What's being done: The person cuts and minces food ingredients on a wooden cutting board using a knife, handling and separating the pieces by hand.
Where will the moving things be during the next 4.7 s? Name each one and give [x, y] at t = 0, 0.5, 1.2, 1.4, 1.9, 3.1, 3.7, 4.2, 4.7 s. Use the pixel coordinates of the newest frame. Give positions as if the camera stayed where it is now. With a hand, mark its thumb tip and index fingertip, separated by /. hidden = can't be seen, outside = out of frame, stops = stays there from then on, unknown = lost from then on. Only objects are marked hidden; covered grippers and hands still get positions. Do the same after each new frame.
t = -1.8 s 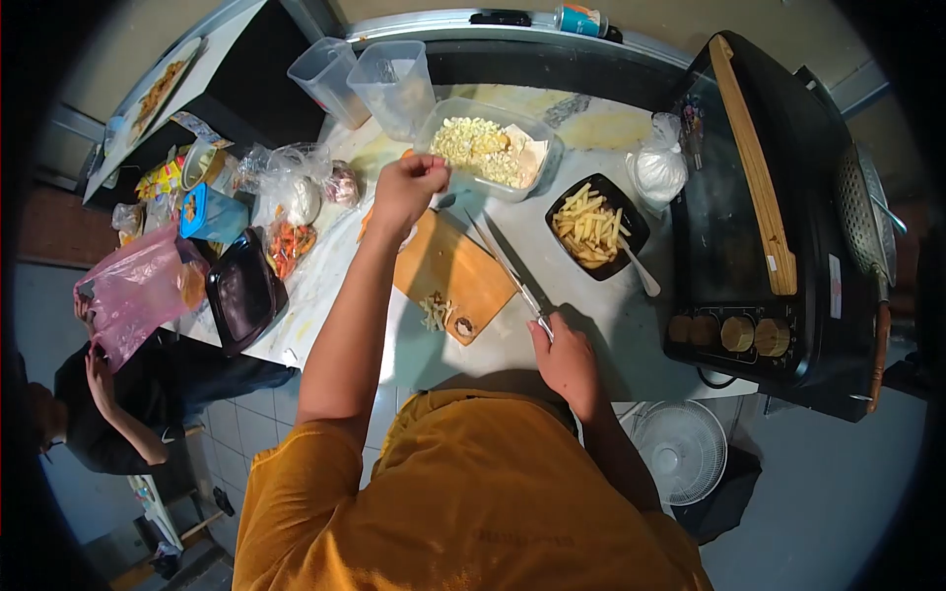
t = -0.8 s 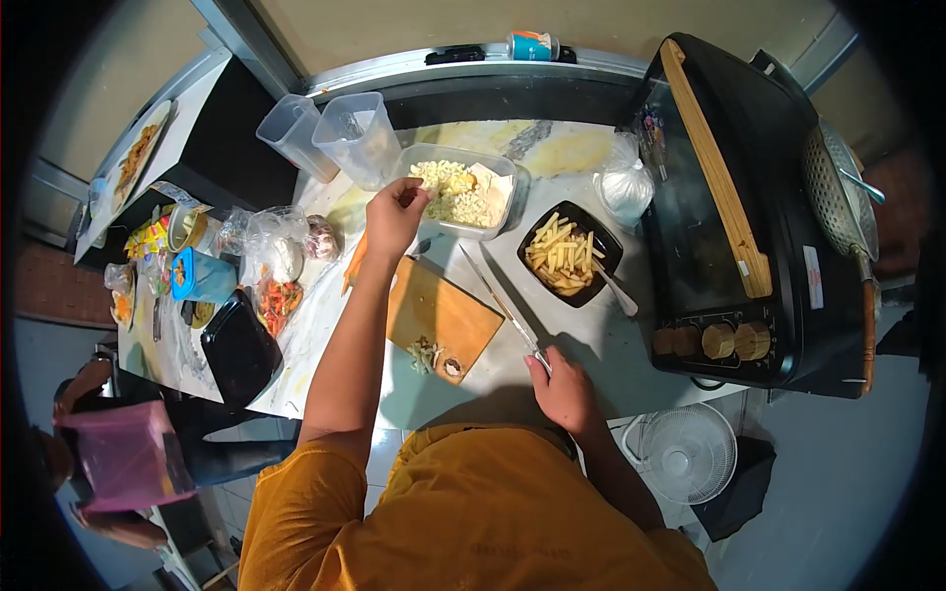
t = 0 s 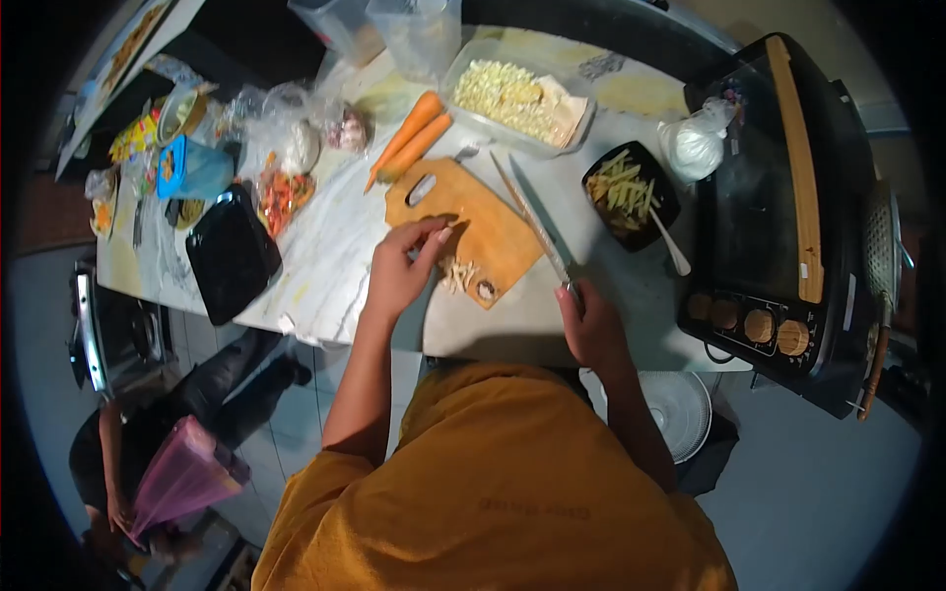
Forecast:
long steel kitchen knife: [538, 232] [561, 262] [546, 249] [544, 246] [544, 251] [524, 224] [526, 226] [518, 227] [503, 239]
pile of sliced garlic strips: [458, 275] [467, 278] [476, 260] [463, 282] stops
left hand: [443, 237]/[440, 225] [485, 287]/[450, 259] [484, 254]/[465, 222] [470, 272]/[447, 236] [465, 282]/[455, 256] [448, 258]/[444, 250] [453, 264]/[447, 258] [436, 256]/[431, 251] [434, 259]/[424, 257]
right hand: [563, 291]/[570, 300] [593, 308]/[604, 311] [573, 297]/[583, 299] [571, 296]/[579, 300] [568, 302]/[575, 306] [560, 277]/[567, 279] [559, 278]/[567, 279] [552, 274]/[561, 275] [540, 279]/[556, 278]

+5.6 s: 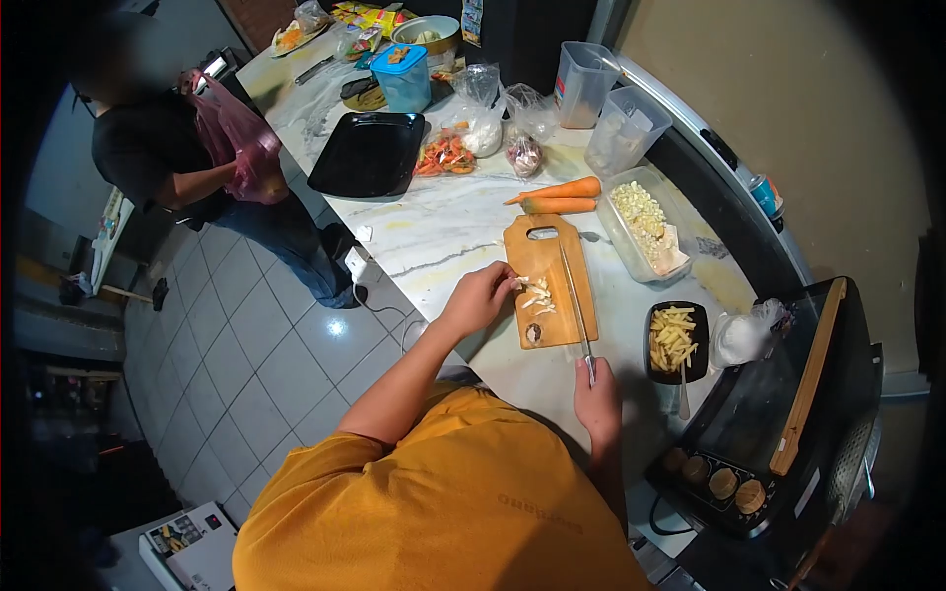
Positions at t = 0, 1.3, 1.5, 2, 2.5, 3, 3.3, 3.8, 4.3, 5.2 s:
long steel kitchen knife: [578, 312] [598, 304] [598, 303] [601, 304] [602, 305] [602, 306] [600, 305] [597, 303] [601, 308] [598, 312]
small bunch of chopped garlic bits: [520, 281] [564, 267] [566, 266] [568, 264] [566, 265] [565, 262] [562, 266] stops
left hand: [516, 283]/[509, 279] [556, 271]/[556, 264] [558, 269]/[558, 261] [557, 267]/[565, 259] [558, 269]/[560, 261] [556, 266]/[560, 258] [553, 272]/[557, 264] [563, 273]/[558, 268] stops
right hand: [580, 362]/[586, 372] [602, 354]/[605, 363] stops

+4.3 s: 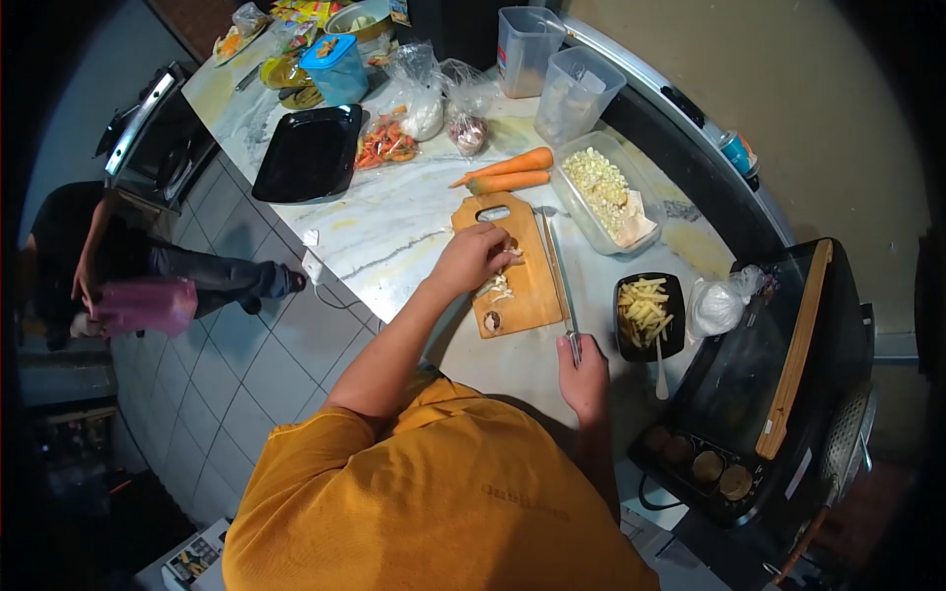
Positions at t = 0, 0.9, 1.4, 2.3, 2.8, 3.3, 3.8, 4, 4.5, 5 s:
long steel kitchen knife: [562, 288] [559, 293] [546, 287] [539, 283] [532, 275] [540, 287] [538, 286] [542, 281] [538, 286] [536, 287]
right hand: [561, 340]/[570, 348] [559, 339]/[568, 347] [557, 331]/[567, 339] [550, 333]/[556, 345] [542, 325]/[554, 336] [547, 336]/[556, 347] stops

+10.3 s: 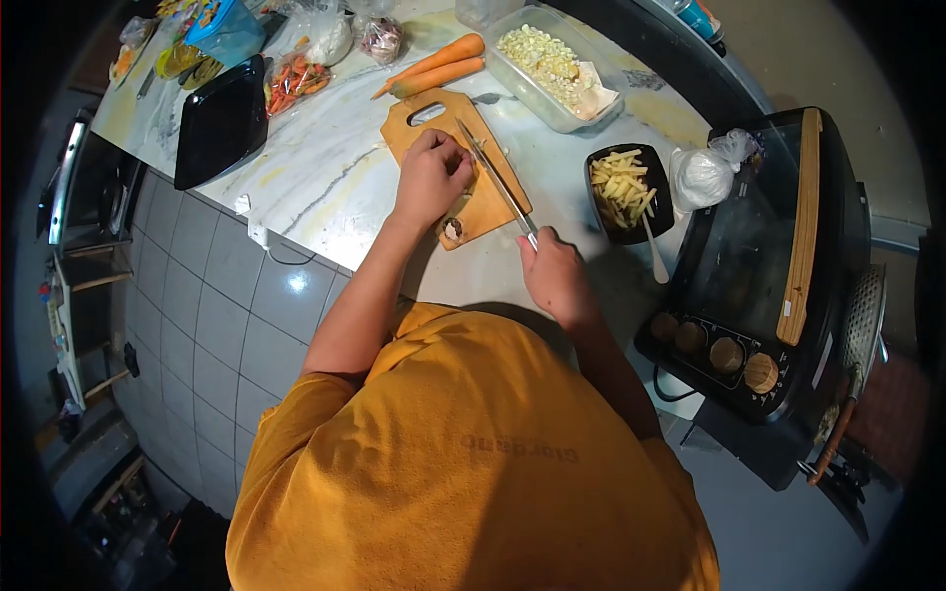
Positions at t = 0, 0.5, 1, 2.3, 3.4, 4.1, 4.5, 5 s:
long steel kitchen knife: [500, 186] [499, 190] [522, 184] [509, 182] [503, 176] [522, 171] [522, 171] [546, 168]
small bunch of chopped garlic bits: [473, 157] [475, 150] [475, 150] [472, 149] [470, 151] [481, 153] [473, 150] [492, 92]
left hand: [468, 161]/[462, 159] [451, 154]/[458, 143] [448, 122]/[452, 104] [461, 151]/[457, 144] [454, 163]/[450, 147] [480, 155]/[475, 143] [467, 148]/[462, 142] [488, 84]/[485, 84]
right hand: [522, 239]/[538, 247] [531, 234]/[547, 241] [545, 241]/[553, 249] [537, 239]/[537, 254] [534, 229]/[540, 243] [554, 221]/[554, 237] [555, 223]/[554, 236] [572, 234]/[570, 247]

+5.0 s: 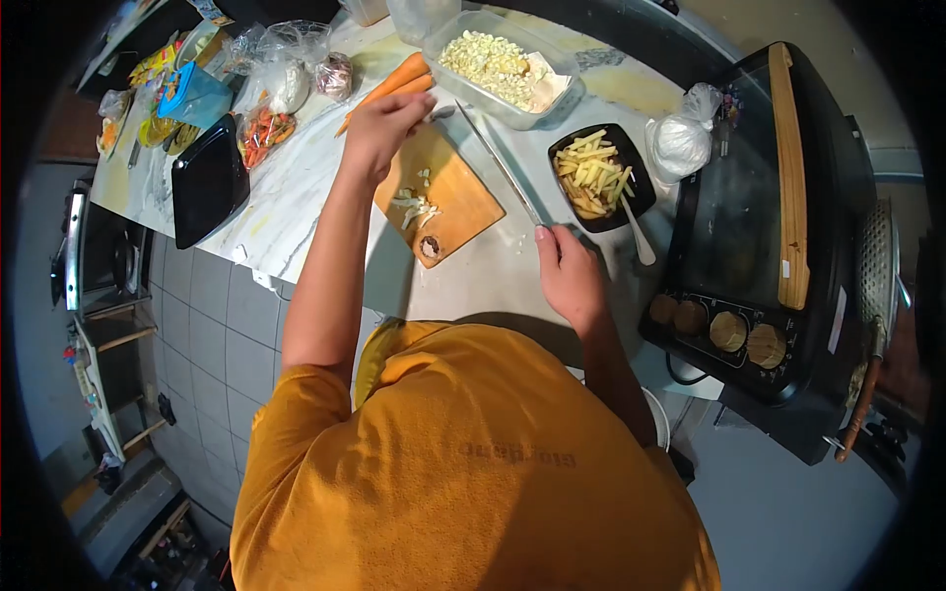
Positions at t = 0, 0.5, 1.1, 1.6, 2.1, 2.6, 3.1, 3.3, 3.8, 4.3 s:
long steel kitchen knife: [504, 170] [516, 191] [504, 186] [489, 187] [499, 180] [521, 178] [527, 174] [522, 171] [524, 181] [542, 184]
small bunch of chopped garlic bits: [424, 111] [477, 46] hidden hidden hidden hidden hidden hidden hidden hidden
left hand: [430, 101]/[430, 101] [476, 49]/[477, 34] [441, 109]/[432, 115] [434, 184]/[423, 170] [424, 175]/[419, 171] [468, 72]/[461, 67] [437, 106]/[427, 106] [419, 173]/[409, 170] [437, 122]/[424, 125] [449, 83]/[443, 72]
right hand: [541, 232]/[546, 245] [547, 246]/[550, 261] [539, 242]/[544, 254] [529, 243]/[534, 254] [535, 237]/[540, 249] [557, 238]/[558, 254] [559, 234]/[560, 251] [557, 232]/[559, 249] [561, 240]/[560, 254] [571, 249]/[567, 259]

